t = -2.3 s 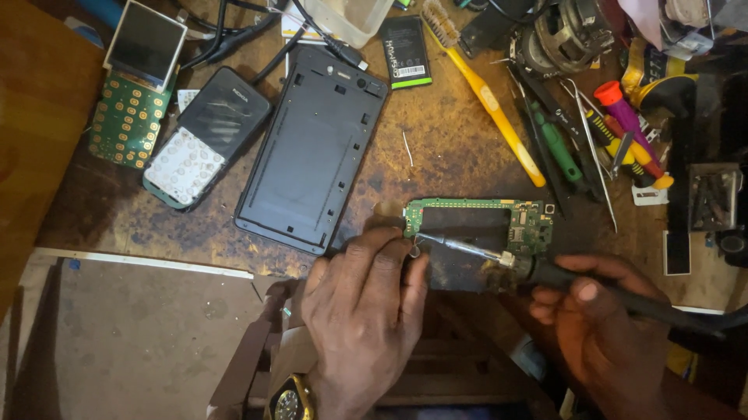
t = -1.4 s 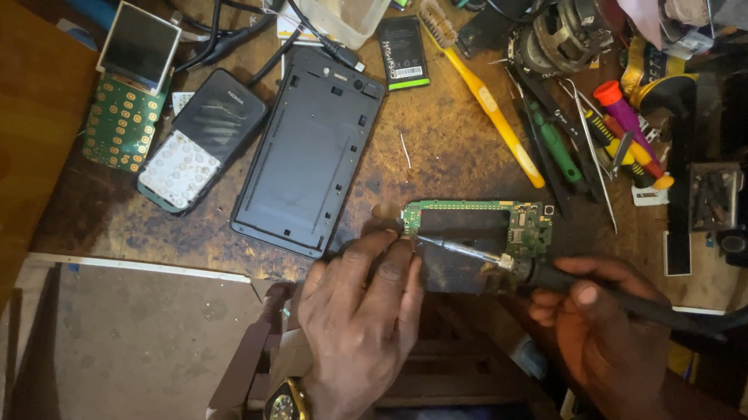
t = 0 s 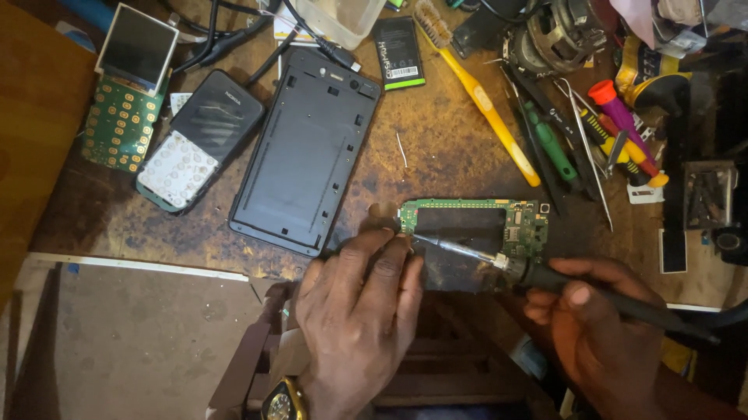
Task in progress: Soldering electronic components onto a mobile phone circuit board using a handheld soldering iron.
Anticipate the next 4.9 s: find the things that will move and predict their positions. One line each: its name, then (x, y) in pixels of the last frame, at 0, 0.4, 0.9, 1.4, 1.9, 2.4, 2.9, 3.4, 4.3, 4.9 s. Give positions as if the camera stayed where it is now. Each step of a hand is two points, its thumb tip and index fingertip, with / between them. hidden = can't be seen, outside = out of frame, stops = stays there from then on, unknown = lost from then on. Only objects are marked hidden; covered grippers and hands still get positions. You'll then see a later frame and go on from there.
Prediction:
black-handled soldering iron: (538, 275) (537, 274) (537, 275) (541, 273) (537, 274) (539, 275) (537, 274) (539, 275) (548, 270) (558, 268)
right hand: (574, 284)/(560, 269) (576, 285)/(559, 267) (578, 284)/(559, 268) (583, 282)/(566, 266) (578, 286)/(559, 267) (582, 285)/(562, 266) (578, 284)/(559, 266) (580, 286)/(562, 266) (593, 279)/(570, 262) (604, 282)/(583, 261)

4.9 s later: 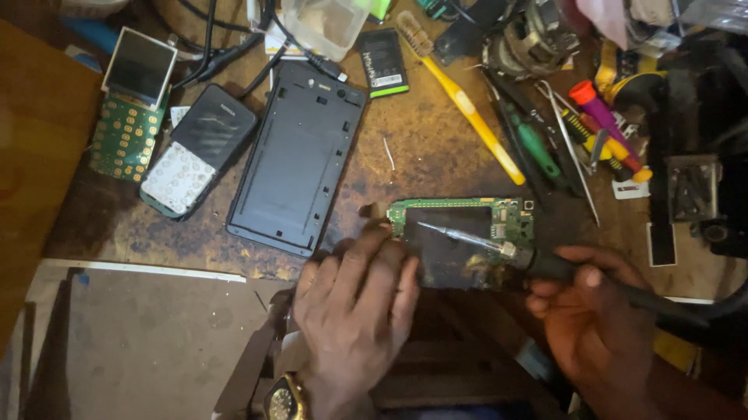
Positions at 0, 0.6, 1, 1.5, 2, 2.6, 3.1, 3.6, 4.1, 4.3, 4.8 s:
black-handled soldering iron: (545, 262) (553, 259) (556, 261) (558, 261) (557, 263) (518, 265) (516, 266) (517, 267) (516, 266) (518, 263) (521, 240)
green U-shaped phone circuit board: (473, 203) (477, 202) (477, 203) (462, 202) (453, 204) (456, 203) (454, 203) (455, 203) (456, 202) (456, 203) (461, 202)
left hand: (414, 256)/(405, 244) (417, 279)/(419, 248) (418, 282)/(421, 243) (426, 278)/(403, 233) (399, 277)/(388, 240) (386, 270)/(372, 248) (384, 259)/(371, 245) (386, 255)/(373, 242) (385, 260)/(377, 237) (382, 261)/(378, 233) (378, 275)/(387, 236)
right hand: (588, 275)/(569, 255) (599, 267)/(575, 251) (605, 269)/(578, 252) (604, 267)/(578, 251) (604, 272)/(579, 251) (542, 289)/(537, 256) (542, 283)/(534, 255) (545, 284)/(536, 257) (544, 284)/(536, 257) (548, 279)/(536, 252) (559, 259)/(545, 230)

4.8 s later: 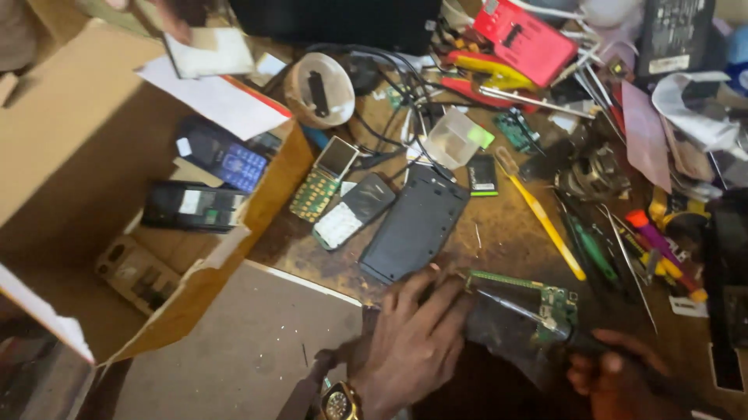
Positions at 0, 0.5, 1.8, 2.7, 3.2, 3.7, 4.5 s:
black-handled soldering iron: (579, 338) (581, 324) (578, 320) (580, 325) (591, 326) (700, 348) (691, 357)
green U-shaped phone circuit board: (529, 283) (525, 280) (525, 280) (525, 280) (525, 280) (518, 280) (536, 305)
small white-backed phone LCD screen: (213, 52) (213, 52) (328, 275) (305, 266) stops
left hand: (458, 326)/(472, 293) (415, 294)/(428, 272) (330, 304)/(330, 283) (304, 296)/(280, 267) (478, 321)/(476, 292) (565, 346)/(563, 283) (534, 370)/(593, 343)
right hand: (618, 365)/(604, 334) (609, 338)/(603, 313) (611, 335)/(595, 313) (613, 339)/(597, 317) (614, 349)/(609, 323) (739, 385)/(738, 354) (734, 391)/(723, 360)

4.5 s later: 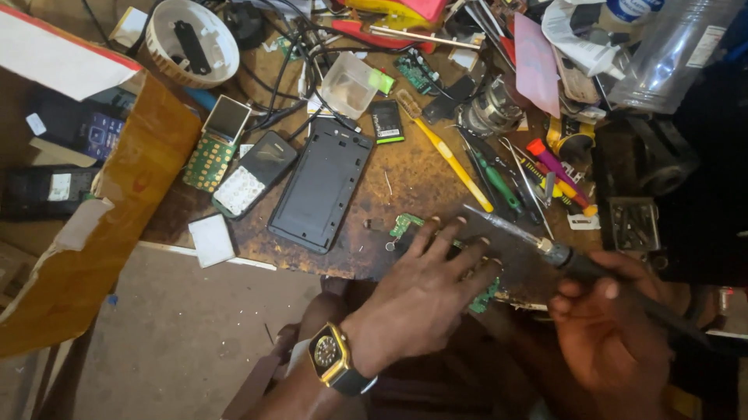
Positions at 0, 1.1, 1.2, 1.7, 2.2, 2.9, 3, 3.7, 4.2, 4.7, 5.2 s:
black-handled soldering iron: (577, 264) (502, 269) (501, 269) (498, 266) (499, 266) (493, 270) stops
left hand: (451, 301)/(497, 266) (384, 254)/(392, 239) (388, 249)/(389, 237) (397, 249)/(394, 235) (386, 241)/(396, 231) (398, 244)/(392, 227) (396, 245)/(391, 228) (394, 245)/(393, 233) (396, 241)/(396, 242) (395, 240)/(397, 236) (395, 241)/(395, 235)
right hand: (609, 285)/(601, 261) (514, 285)/(519, 262) (512, 284)/(517, 262) (509, 281)/(510, 260) (509, 281)/(511, 260) (504, 282)/(508, 262) stops

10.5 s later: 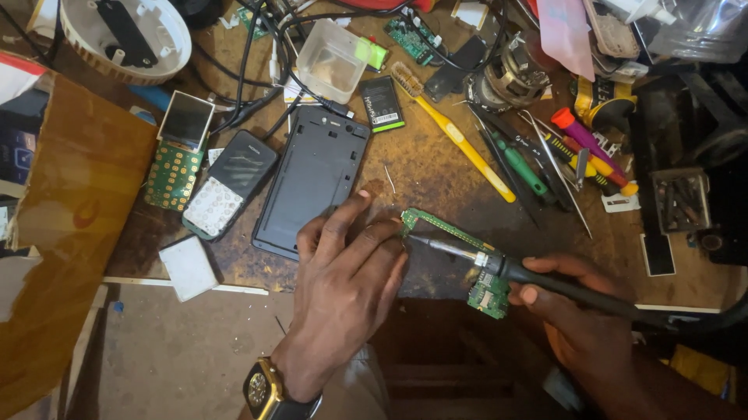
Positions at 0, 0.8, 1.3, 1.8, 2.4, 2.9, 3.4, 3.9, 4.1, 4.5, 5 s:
black-handled soldering iron: (514, 272) (514, 273) (515, 273) (518, 272) (515, 272) (533, 264) (551, 258) (565, 258) (578, 244) (582, 241) (618, 213)
green U-shaped phone circuit board: (463, 236) (464, 236) (463, 236) (464, 236) (463, 237) (465, 238) (466, 236) (465, 237) (486, 228) (485, 224) (507, 202)
left hand: (406, 248)/(401, 247) (407, 249)/(403, 246) (405, 248)/(404, 246) (407, 248)/(402, 247) (406, 251)/(401, 245) (407, 253)/(405, 246) (403, 255)/(400, 239) (414, 267)/(404, 249) (424, 274)/(416, 250) (426, 278)/(421, 254) (455, 317)/(450, 272)
right hand: (527, 293)/(531, 264) (526, 296)/(531, 267) (527, 297)/(533, 268) (530, 294)/(537, 267) (527, 297)/(534, 266) (550, 286)/(551, 256) (566, 281)/(573, 256) (578, 285)/(590, 263) (594, 261)/(603, 240) (591, 260)/(604, 239) (628, 236)/(643, 212)

